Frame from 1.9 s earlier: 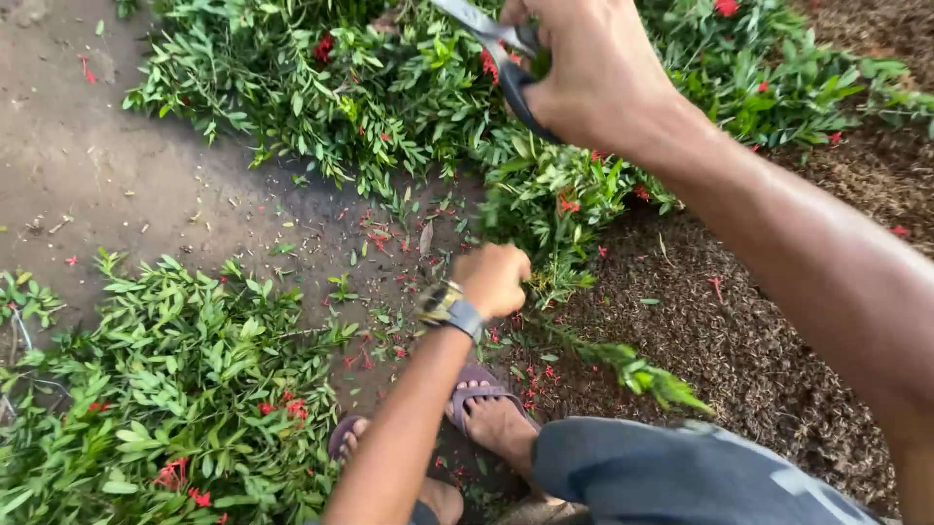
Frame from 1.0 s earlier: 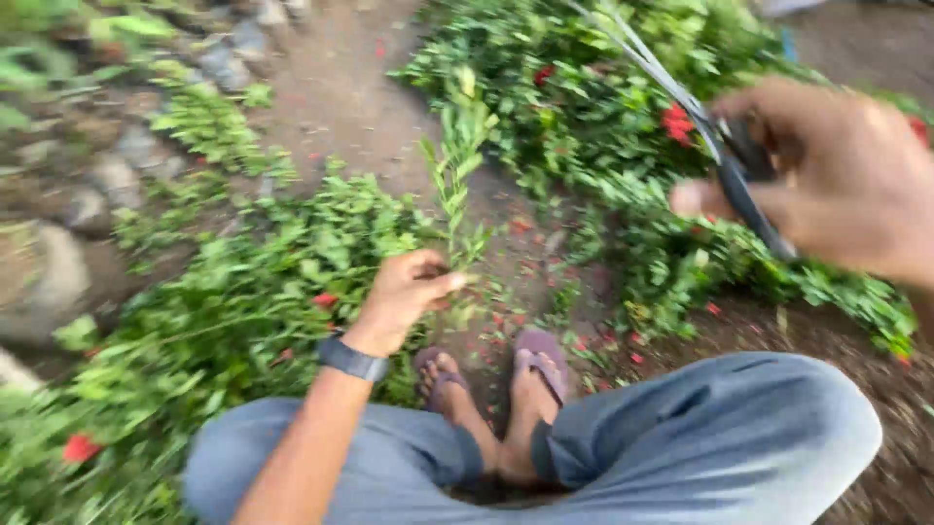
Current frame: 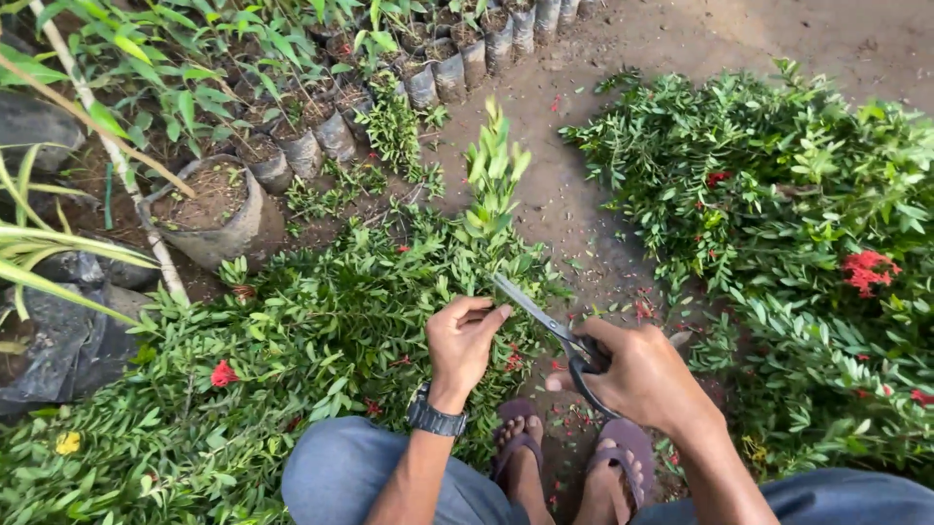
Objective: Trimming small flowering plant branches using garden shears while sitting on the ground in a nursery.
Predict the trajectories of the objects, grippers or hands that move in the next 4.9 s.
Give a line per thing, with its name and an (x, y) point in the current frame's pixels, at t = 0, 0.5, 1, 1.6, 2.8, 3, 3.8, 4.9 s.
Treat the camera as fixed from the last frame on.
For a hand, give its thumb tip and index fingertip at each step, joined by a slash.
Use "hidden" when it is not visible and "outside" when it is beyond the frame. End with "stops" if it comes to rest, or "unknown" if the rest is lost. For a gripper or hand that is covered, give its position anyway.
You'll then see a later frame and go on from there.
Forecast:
scissors with dark handles: (566, 338) (482, 365) (886, 353) outside outside outside (558, 370) (509, 349)
slender light green sprig: (492, 197) (393, 361) hidden hidden hidden hidden hidden hidden
long leafy branch with red flower: hidden hidden hidden outside outside (892, 235) (517, 233) (329, 254)
left hand: (508, 315)/(497, 303) (454, 414)/(450, 396) (644, 322)/(651, 302) (649, 331)/(655, 323) (679, 367)/(671, 353) (609, 325)/(619, 328) (325, 342)/(336, 321) (277, 349)/(274, 335)
right hand: (553, 386)/(576, 351) (491, 405)/(497, 369) (901, 383)/(921, 373) outside outside outside (533, 402)/(551, 377) (494, 381)/(502, 357)

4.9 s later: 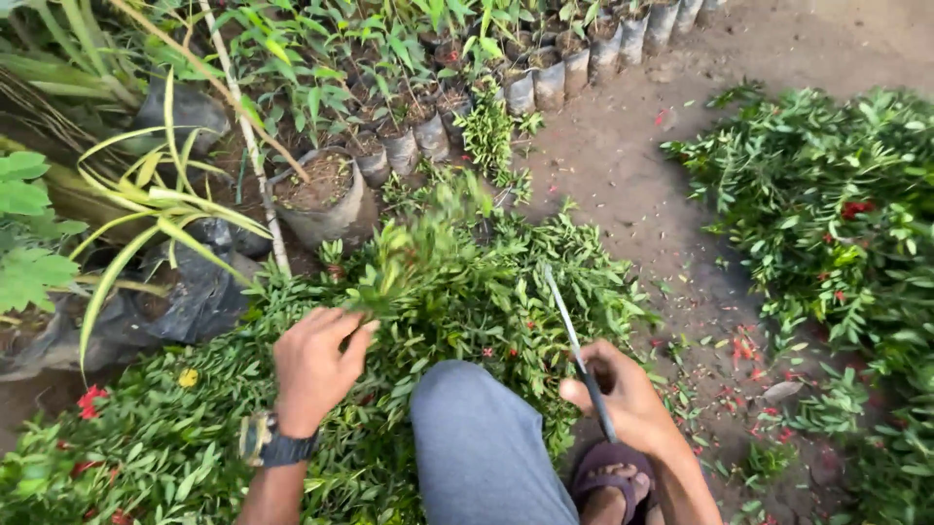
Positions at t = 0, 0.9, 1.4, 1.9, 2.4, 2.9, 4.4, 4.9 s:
scissors with dark handles: (582, 365) (682, 393) (667, 414) (688, 430) (662, 404) (650, 395) (640, 333) (661, 406)
long leafy branch with red flower: (423, 245) (585, 208) (567, 211) (567, 226) (581, 246) (604, 196) (653, 198) (605, 187)
left hand: (366, 325)/(365, 313) (597, 313)/(598, 305) (592, 316)/(578, 292) (595, 319)/(589, 308) (599, 321)/(589, 328) (600, 320)/(574, 286) (572, 313)/(575, 299) (574, 319)/(567, 297)
right hand: (564, 393)/(573, 372) (653, 434)/(688, 413) (645, 459)/(671, 435) (664, 478)/(707, 460) (638, 446)/(678, 431) (619, 417)/(644, 405) (644, 371)/(682, 353) (651, 467)/(682, 422)

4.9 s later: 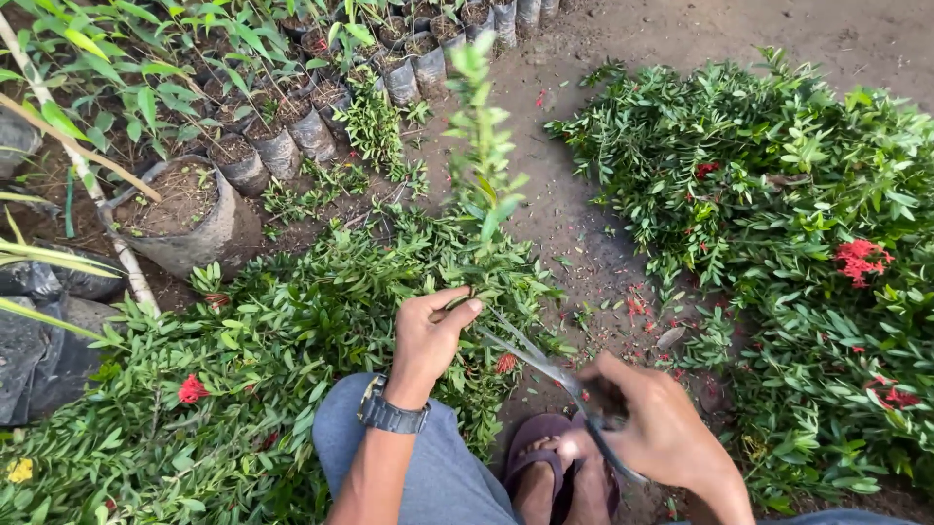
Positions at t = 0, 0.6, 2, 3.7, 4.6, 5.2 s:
scissors with dark handles: (565, 381) (757, 357) (727, 277) (610, 320) (448, 295) (515, 272)
left hand: (474, 311)/(466, 289) (350, 374)/(409, 349) (599, 325)/(586, 285) (427, 294)/(430, 248) (429, 251)/(467, 257) (516, 234)/(537, 247)
right hand: (563, 442)/(585, 391) (718, 368)/(748, 378) (692, 312)/(712, 288) (611, 349)/(623, 325) (576, 300)/(582, 299) (562, 308)/(573, 313)

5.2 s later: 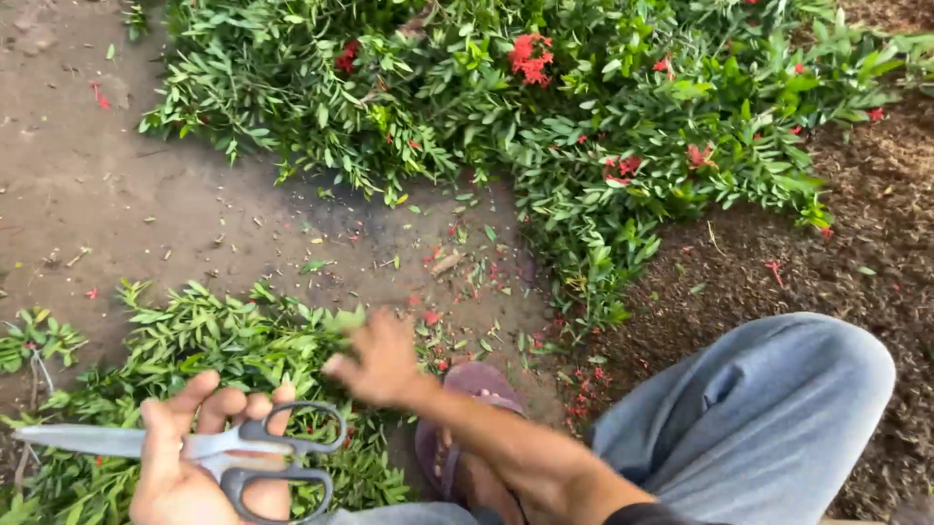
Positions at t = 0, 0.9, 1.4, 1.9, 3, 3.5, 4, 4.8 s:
scissors with dark handles: (201, 446) (194, 446) (227, 433) (353, 424) (402, 418) (312, 451) (244, 518) outside
forked green leafy sprig: (591, 284) (582, 279) (587, 283) (468, 277) (57, 316) (81, 299) (90, 516) outside
left hand: (143, 411)/(200, 382) (137, 401)/(199, 377) (215, 379)/(245, 362) (384, 351)/(397, 344) (152, 521)/(167, 500) (173, 523)/(185, 499) outside outside
right hand: (328, 359)/(349, 339) (606, 278)/(607, 273) (600, 276)/(593, 288) (467, 328)/(448, 328) (409, 499)/(406, 429) outside/(334, 447) outside/(272, 507) outside

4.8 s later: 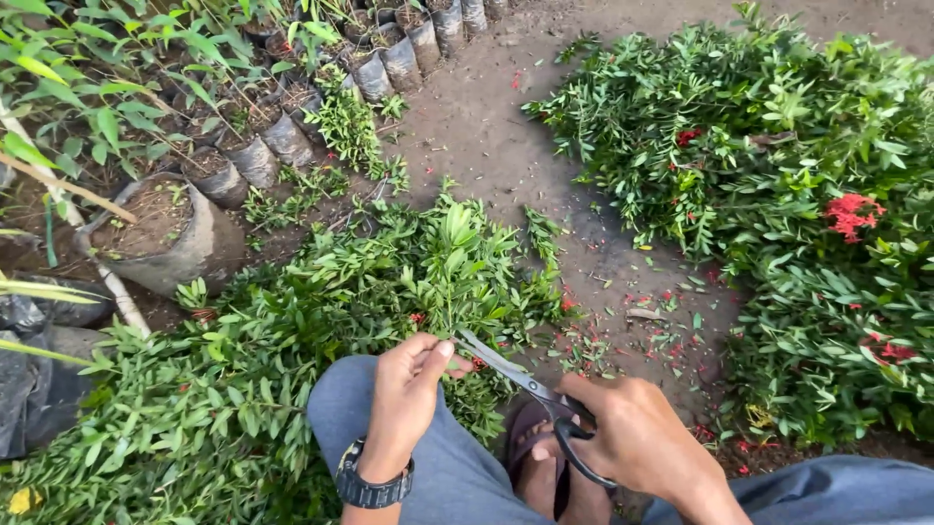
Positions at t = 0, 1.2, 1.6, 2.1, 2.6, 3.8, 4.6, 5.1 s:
scissors with dark handles: (537, 391) outside (731, 318) (739, 313) (911, 309) (631, 369) (619, 388) (594, 355)
leafy stem with bright green tip: hidden hidden hidden hidden hidden (701, 322) (466, 210) (510, 218)
left hand: (450, 350)/(459, 351) (448, 328)/(427, 290) (608, 282)/(600, 240) (508, 293)/(487, 261) (491, 290)/(489, 288) (605, 378)/(610, 386) (553, 315)/(549, 315) (545, 321)/(540, 334)
right hand: (569, 441)/(573, 412) outside (735, 350)/(750, 323) (748, 343)/(753, 316) (882, 332)/(915, 316) (657, 374)/(649, 328) (621, 432)/(622, 398) (589, 382)/(592, 365)

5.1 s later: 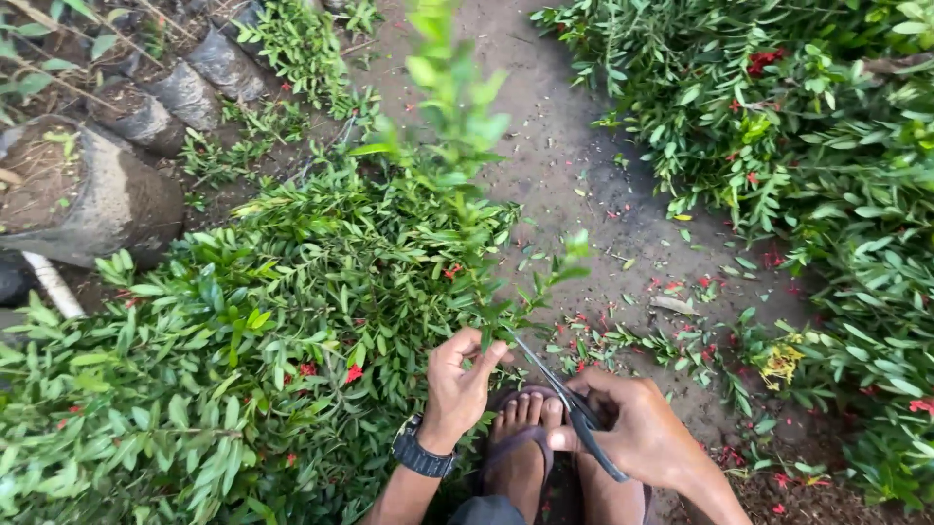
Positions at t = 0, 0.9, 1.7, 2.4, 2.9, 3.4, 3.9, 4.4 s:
scissors with dark handles: (566, 398) (569, 300) (556, 304) (570, 301) (471, 335) (603, 404) (536, 376) (533, 406)
leafy stem with bright green tip: (464, 197) (471, 202) (473, 207) (494, 219) (414, 270) (475, 293) (473, 317) (454, 400)
left hand: (503, 345)/(497, 360) (489, 364)/(483, 373) (477, 367)/(475, 362) (482, 371)/(482, 364) (474, 421)/(472, 425) (478, 368)/(483, 382) (488, 384)/(490, 385) (453, 452)/(454, 453)
right hand: (553, 439)/(563, 410) (569, 351)/(585, 323) (594, 348)/(582, 326) (571, 359)/(585, 324) (506, 357)/(498, 351) (603, 467)/(622, 434) (554, 443)/(560, 386) (543, 460)/(553, 418)

